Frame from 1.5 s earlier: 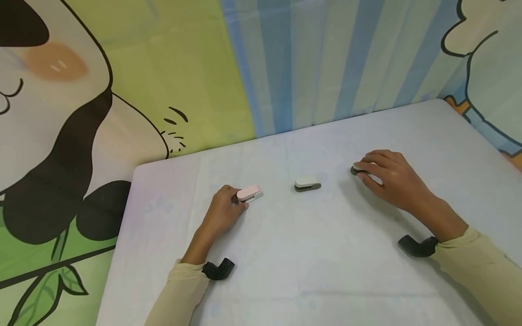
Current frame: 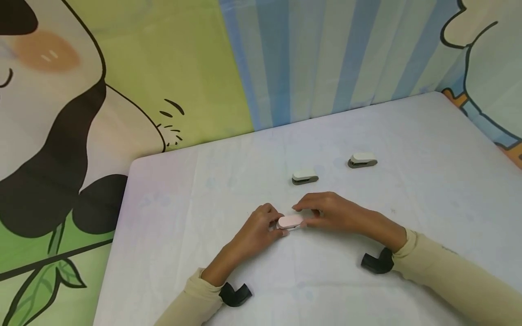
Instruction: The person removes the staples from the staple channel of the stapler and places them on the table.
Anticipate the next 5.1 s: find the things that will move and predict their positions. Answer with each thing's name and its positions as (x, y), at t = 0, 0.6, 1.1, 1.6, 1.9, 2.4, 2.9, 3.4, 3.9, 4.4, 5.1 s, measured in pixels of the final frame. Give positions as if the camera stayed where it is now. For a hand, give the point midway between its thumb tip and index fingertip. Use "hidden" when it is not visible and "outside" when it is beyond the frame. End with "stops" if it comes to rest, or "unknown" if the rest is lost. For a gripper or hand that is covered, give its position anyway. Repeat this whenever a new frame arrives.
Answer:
right hand: (297, 220) (287, 226) (281, 227) (283, 226) (287, 223) (292, 220) (305, 217) (316, 217) (314, 210) (305, 220) (291, 227)

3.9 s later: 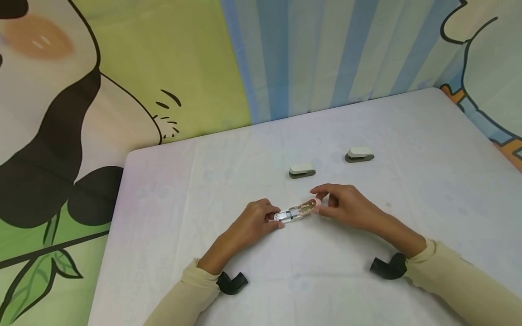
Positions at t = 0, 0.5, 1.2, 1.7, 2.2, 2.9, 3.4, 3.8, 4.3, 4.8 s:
strip of staples: (281, 216) (282, 216) (281, 215) (283, 215) (283, 214) (282, 215) (284, 213) (283, 212) (288, 214) (306, 215)
right hand: (311, 204) (302, 214) (288, 221) (288, 219) (287, 218) (285, 217) (286, 216) (287, 215) (292, 217) (311, 216)

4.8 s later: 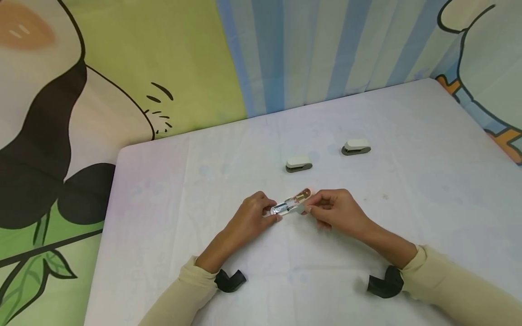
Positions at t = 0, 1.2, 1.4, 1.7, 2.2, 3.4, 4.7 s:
strip of staples: (303, 210) (316, 203) (316, 204) (314, 205) (314, 205) (311, 203) hidden
right hand: (308, 210) (320, 205) (320, 203) (318, 204) (320, 208) (315, 204) (312, 200)

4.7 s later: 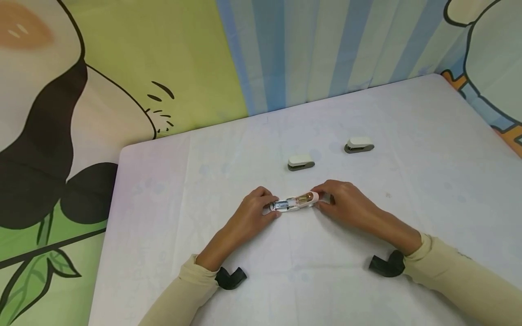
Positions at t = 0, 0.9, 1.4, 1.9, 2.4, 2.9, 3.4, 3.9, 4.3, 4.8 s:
pink mini stapler: (294, 203) (263, 186) (249, 176) stops
white and grey mini stapler: (300, 163) (300, 163) (300, 163) (300, 163) (300, 163) (298, 163) (299, 168) (294, 184) (291, 201) (288, 216)
left hand: (278, 208) (251, 191) (239, 180) (236, 171) (239, 167) (259, 170) (280, 183) (286, 190) (286, 208) (286, 219)
right hand: (314, 199) (278, 178) (260, 165) (258, 162) (284, 160) (293, 164) (294, 169) (291, 187) (287, 206) (285, 222)

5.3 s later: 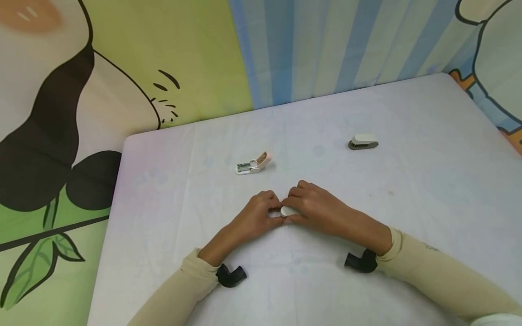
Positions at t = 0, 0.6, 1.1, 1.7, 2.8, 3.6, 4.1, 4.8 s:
white and grey mini stapler: (290, 212) (289, 211) (289, 211) (292, 209) (305, 208) stops
right hand: (283, 216) (283, 215) (285, 215) (295, 209) (325, 205) (305, 216) (299, 219) (298, 216)

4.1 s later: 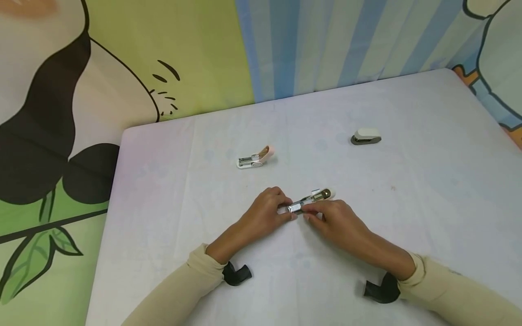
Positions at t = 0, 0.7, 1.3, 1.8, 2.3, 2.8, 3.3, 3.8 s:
strip of staples: (294, 207) (295, 207) (296, 207) (294, 207) (298, 206) (304, 202) (336, 179) (336, 188)
right hand: (302, 214) (300, 212) (301, 211) (297, 211) (302, 210) (308, 206) (340, 183) (337, 184)

